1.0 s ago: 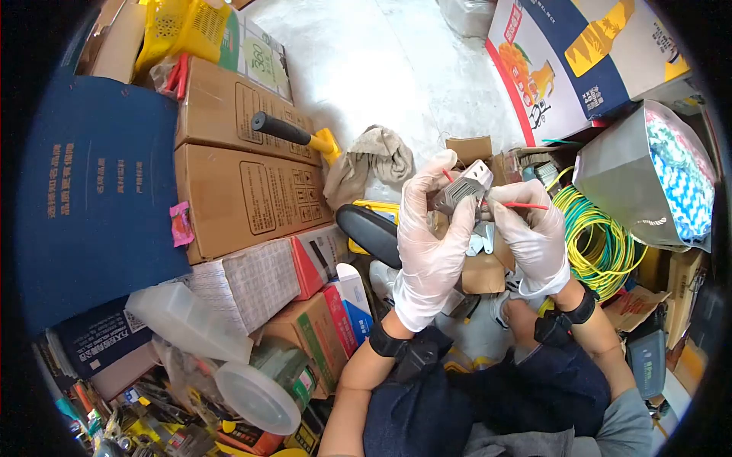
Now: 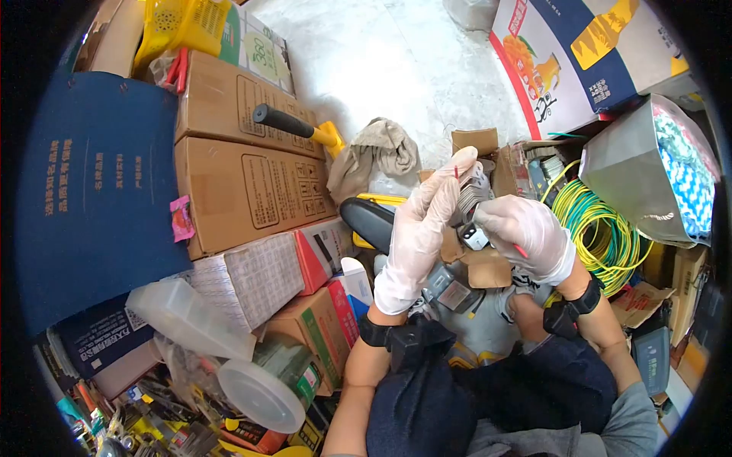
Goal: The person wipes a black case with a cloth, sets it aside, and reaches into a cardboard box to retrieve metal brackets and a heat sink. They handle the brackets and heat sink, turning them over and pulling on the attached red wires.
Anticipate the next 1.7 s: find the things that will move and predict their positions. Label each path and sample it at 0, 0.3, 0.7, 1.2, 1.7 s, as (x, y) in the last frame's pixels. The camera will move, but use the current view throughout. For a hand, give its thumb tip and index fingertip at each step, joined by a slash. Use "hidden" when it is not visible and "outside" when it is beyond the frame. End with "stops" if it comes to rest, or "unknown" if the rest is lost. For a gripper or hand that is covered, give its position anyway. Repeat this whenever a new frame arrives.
finned metal heat sink with red wires: (472, 192) (482, 186) (478, 199) (470, 203) (460, 202)
left hand: (455, 182)/(466, 158) (470, 200)/(464, 157) (465, 193)/(474, 161) (458, 191)/(480, 161) (480, 215)/(476, 174)
right hand: (490, 232)/(477, 218) (503, 194)/(503, 184) (502, 202)/(502, 191) (495, 222)/(485, 206) (511, 184)/(505, 169)

